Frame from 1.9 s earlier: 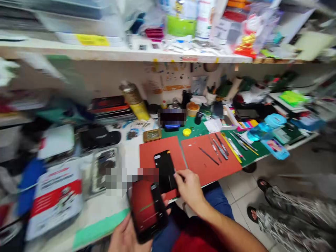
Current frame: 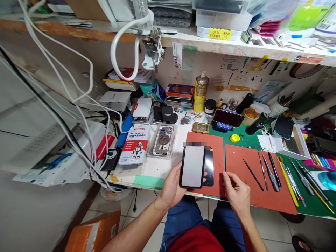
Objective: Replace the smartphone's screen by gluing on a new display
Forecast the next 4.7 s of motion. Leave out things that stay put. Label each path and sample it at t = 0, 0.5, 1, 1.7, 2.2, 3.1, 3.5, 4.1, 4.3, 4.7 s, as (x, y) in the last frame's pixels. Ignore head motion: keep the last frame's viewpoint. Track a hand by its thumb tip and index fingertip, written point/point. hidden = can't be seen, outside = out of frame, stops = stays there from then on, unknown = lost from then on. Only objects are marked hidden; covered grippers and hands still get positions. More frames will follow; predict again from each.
smartphone in black case: (193, 166) (190, 160) stops
replacement display panel with black front and gold back: (208, 167) (208, 167) (208, 167) (208, 167) (208, 167) (208, 167) (206, 165) (220, 167) (211, 166) (208, 167)
left hand: (184, 161)/(198, 161) (180, 156)/(191, 151) (181, 156)/(191, 151) (181, 157)/(191, 151) (183, 160)/(188, 148) (182, 161)/(188, 149) (179, 158)/(188, 149) stops
right hand: (224, 174)/(222, 177) (225, 175)/(224, 177) (224, 175)/(224, 177) (224, 175)/(224, 177) (224, 175)/(224, 176) (224, 176)/(223, 177) (194, 183)/(207, 171) (228, 180)/(222, 177) (224, 177)/(215, 176) (215, 181)/(216, 178)

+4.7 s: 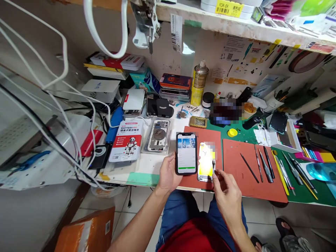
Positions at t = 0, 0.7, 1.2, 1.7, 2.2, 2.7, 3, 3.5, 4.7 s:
smartphone in black case: (186, 154) (196, 171) (202, 182) (207, 182) (208, 186) (210, 186) (210, 186) (207, 183) (207, 172)
replacement display panel with black front and gold back: (206, 162) (207, 145) stops
left hand: (176, 153)/(186, 144) (186, 166)/(198, 162) (192, 173)/(205, 174) (196, 174)/(213, 177) (199, 176)/(218, 185) (199, 175)/(218, 179) (200, 175)/(220, 179) (196, 172)/(214, 173) (199, 161)/(212, 160)
right hand: (214, 176)/(214, 173) (206, 174)/(208, 167) (216, 192)/(212, 173) (215, 200)/(216, 172) (220, 202)/(217, 173) (222, 202)/(219, 173) (221, 201)/(219, 173) (215, 196)/(217, 171) (211, 180)/(214, 165)

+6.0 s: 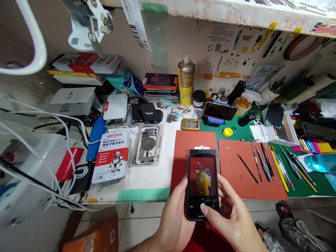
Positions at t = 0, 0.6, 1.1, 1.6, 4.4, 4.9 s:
smartphone in black case: (203, 187) (202, 187) (201, 186) (199, 186) (198, 196) (193, 197)
left hand: (190, 177)/(205, 172) (190, 177)/(205, 171) (188, 176)/(205, 171) (189, 178)/(206, 180) (201, 196)/(203, 183) (187, 193)/(193, 182)
right hand: (204, 202)/(208, 174) (204, 204)/(210, 175) (205, 205)/(210, 175) (211, 212)/(210, 176) unknown

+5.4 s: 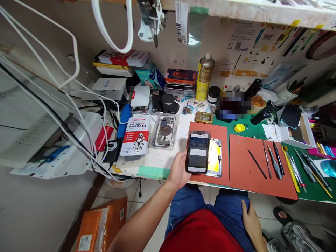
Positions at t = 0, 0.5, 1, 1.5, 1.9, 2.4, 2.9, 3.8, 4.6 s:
right hand: (243, 201)/(247, 200) (238, 194)/(245, 196) (238, 193)/(245, 195) (237, 193)/(244, 195) (237, 194)/(242, 196) (214, 206)/(210, 204) (210, 202)/(205, 202) (196, 180)/(197, 170) (199, 192)/(195, 185)

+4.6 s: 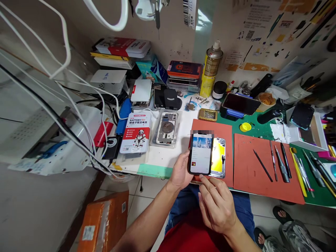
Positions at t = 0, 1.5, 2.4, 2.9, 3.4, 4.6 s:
smartphone in black case: (201, 154) (201, 154) (201, 154) (203, 156) (193, 161) (132, 124)
left hand: (191, 150)/(200, 148) (192, 152)/(200, 148) (192, 149)/(201, 147) (194, 149)/(204, 149) (202, 176)/(186, 147) (146, 131)/(124, 126)
right hand: (201, 195)/(197, 187) (201, 197)/(196, 190) (214, 170)/(210, 165) (220, 167)/(218, 156) (214, 184)/(209, 169) (207, 167)/(224, 159)

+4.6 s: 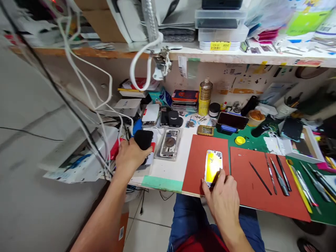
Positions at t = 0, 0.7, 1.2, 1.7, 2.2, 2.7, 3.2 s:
smartphone in black case: (143, 140) (145, 143) (145, 149) stops
replacement display panel with black front and gold back: (214, 168) (217, 169) (217, 168) (218, 171) (208, 171) (204, 176) (211, 198)
left hand: (153, 146)/(136, 142) (157, 145)/(138, 138) (210, 177)/(206, 165) (211, 179)/(206, 166) (216, 166)/(203, 148) (198, 161)/(210, 157) (203, 186)/(210, 165)
right hand: (206, 179)/(222, 171) (216, 181)/(229, 168) (216, 180)/(231, 167) (226, 173)/(226, 169) (214, 195)/(218, 182) (217, 213)/(215, 210) (228, 175)/(222, 167)

